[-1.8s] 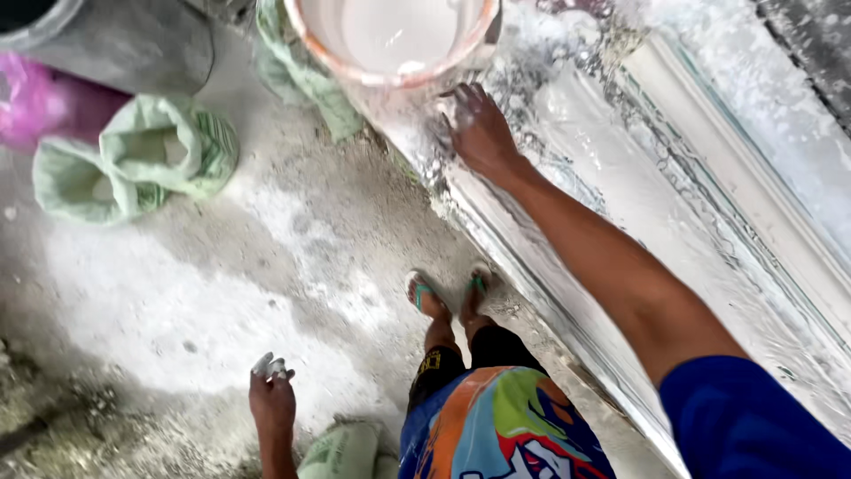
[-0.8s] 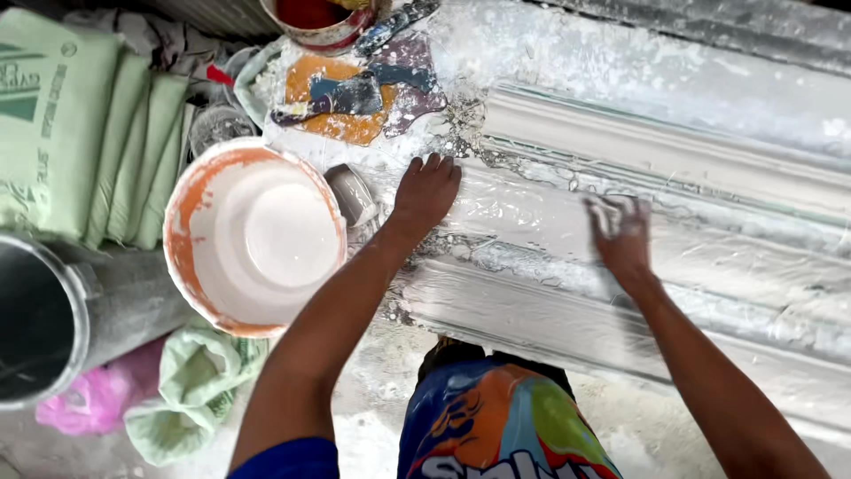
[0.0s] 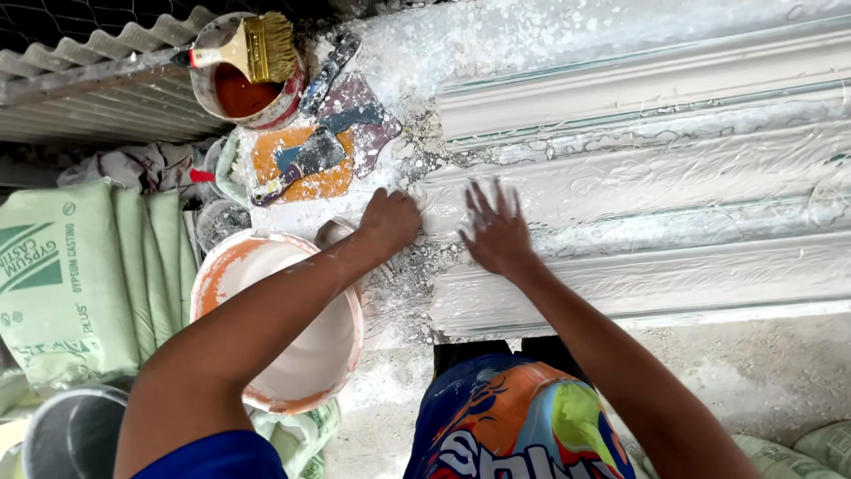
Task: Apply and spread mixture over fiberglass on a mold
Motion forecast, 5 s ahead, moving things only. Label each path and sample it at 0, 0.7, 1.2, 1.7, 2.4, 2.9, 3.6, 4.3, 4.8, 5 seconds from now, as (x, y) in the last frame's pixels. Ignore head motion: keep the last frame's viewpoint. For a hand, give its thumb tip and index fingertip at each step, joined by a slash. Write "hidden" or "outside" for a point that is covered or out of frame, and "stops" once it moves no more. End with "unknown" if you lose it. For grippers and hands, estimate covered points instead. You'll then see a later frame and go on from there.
left hand: (407, 220)/(404, 226) (467, 194)/(481, 189) (654, 158)/(666, 153) (838, 132)/outside outside outside outside outside outside outside
right hand: (460, 229)/(467, 195) (600, 220)/(622, 185) (724, 209)/(750, 174) outside outside outside outside outside outside outside

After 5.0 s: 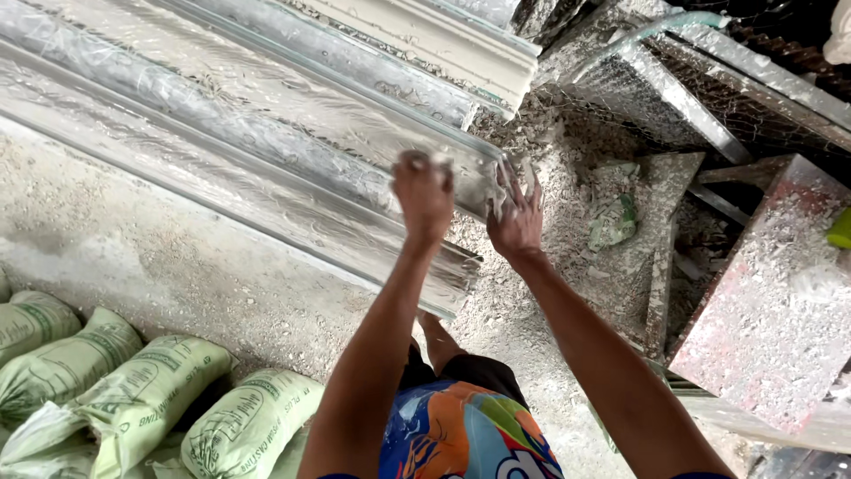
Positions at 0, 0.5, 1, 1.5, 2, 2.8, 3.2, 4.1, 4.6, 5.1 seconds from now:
left hand: (452, 169)/(435, 162) (479, 215)/(480, 184) (383, 142)/(359, 123) (488, 237)/(493, 225) (428, 213)/(423, 193) (251, 113)/(248, 96) (133, 51)/(116, 27) outside outside outside
right hand: (493, 196)/(486, 168) (506, 202)/(533, 176) (510, 202)/(514, 188) (518, 186)/(542, 179) (491, 207)/(489, 166) (267, 99)/(239, 38) (121, 20)/outside outside outside outside

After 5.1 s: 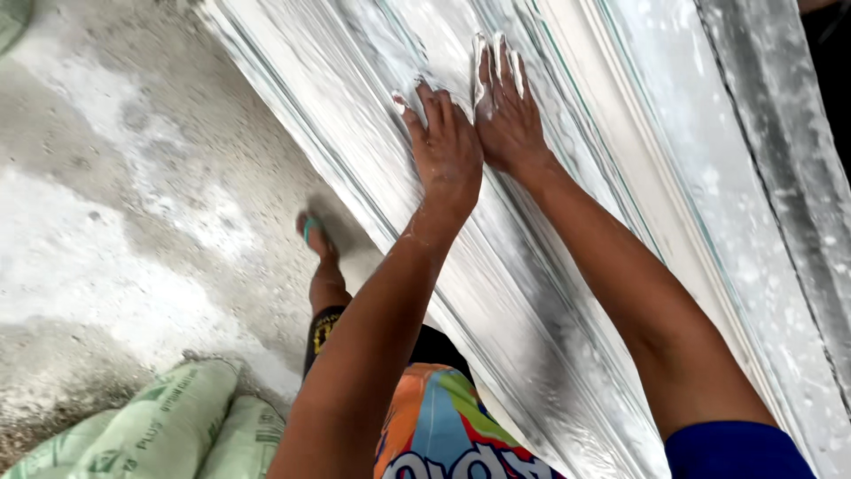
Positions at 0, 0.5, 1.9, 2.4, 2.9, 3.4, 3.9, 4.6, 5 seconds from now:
left hand: (460, 134)/(446, 100) outside (569, 390)/(555, 355) outside outside outside outside outside outside/(596, 469)
right hand: (470, 107)/(484, 49) outside (598, 342)/(641, 321) (693, 471)/(728, 464) outside outside outside outside/(701, 468) (609, 374)/(629, 345)

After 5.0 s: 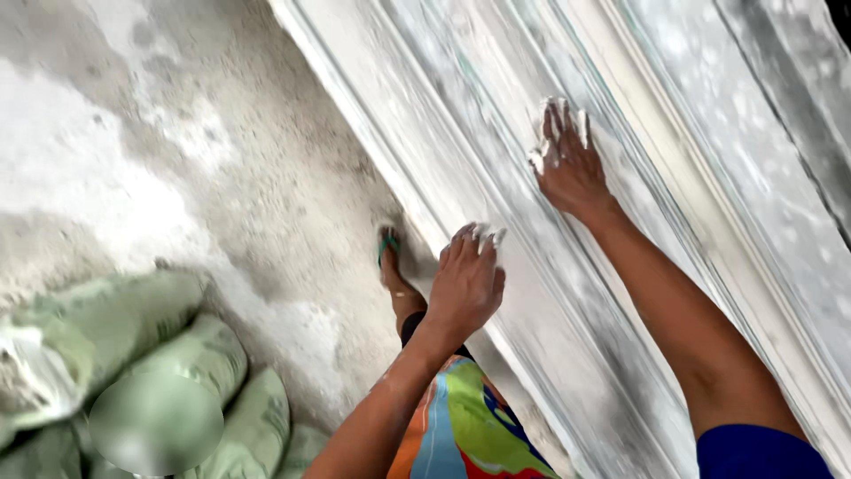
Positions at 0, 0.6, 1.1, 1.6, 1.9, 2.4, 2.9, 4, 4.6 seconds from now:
left hand: (500, 265)/(497, 231) outside outside outside outside outside outside outside outside
right hand: (529, 152)/(545, 104) outside outside outside outside outside outside outside outside

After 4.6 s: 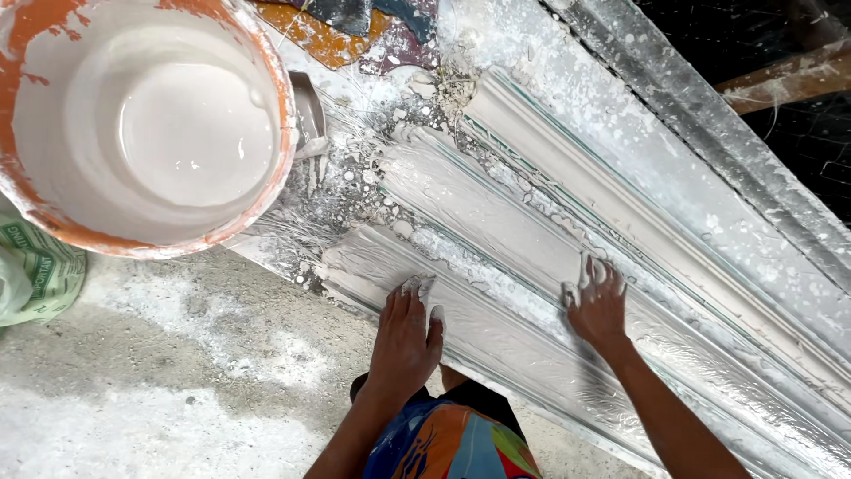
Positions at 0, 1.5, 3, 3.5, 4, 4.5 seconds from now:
short loop of yellowish twine: hidden hidden outside outside (831, 342) (544, 321)
right hand: (563, 283)/(585, 255) (565, 256)/(589, 245) outside outside (740, 388)/(738, 379) (545, 336)/(529, 323)

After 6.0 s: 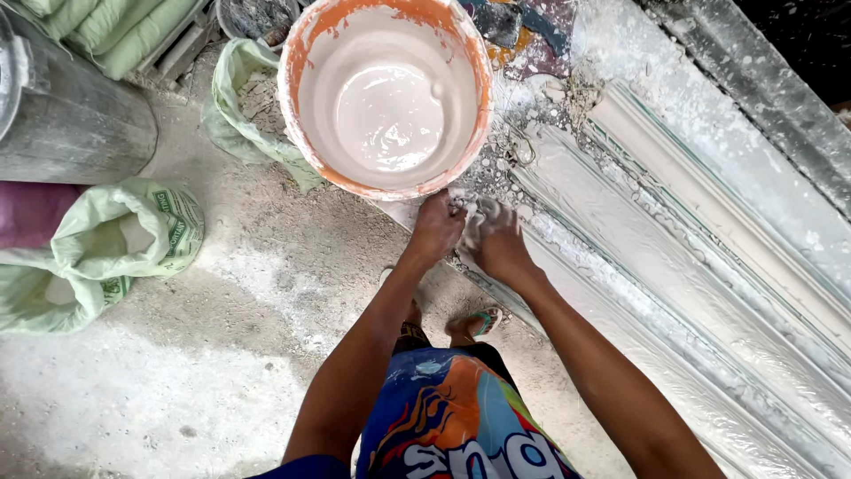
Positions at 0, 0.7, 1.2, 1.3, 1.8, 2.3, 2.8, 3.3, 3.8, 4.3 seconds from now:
left hand: (464, 216)/(463, 215) (453, 202)/(450, 200) (451, 220)/(448, 213) (445, 220)/(441, 213) (463, 266)/(467, 252) (482, 264)/(484, 239) (539, 327)/(546, 300) (478, 264)/(483, 242) (480, 265)/(485, 242) (521, 279)/(520, 255)
right hand: (468, 244)/(475, 227) (487, 227)/(487, 221) (490, 241)/(516, 235) (492, 246)/(524, 238) (500, 250)/(522, 244) (512, 259)/(521, 257) (589, 338)/(594, 333) (472, 249)/(492, 241) (549, 319)/(570, 305) (564, 307)/(572, 277)

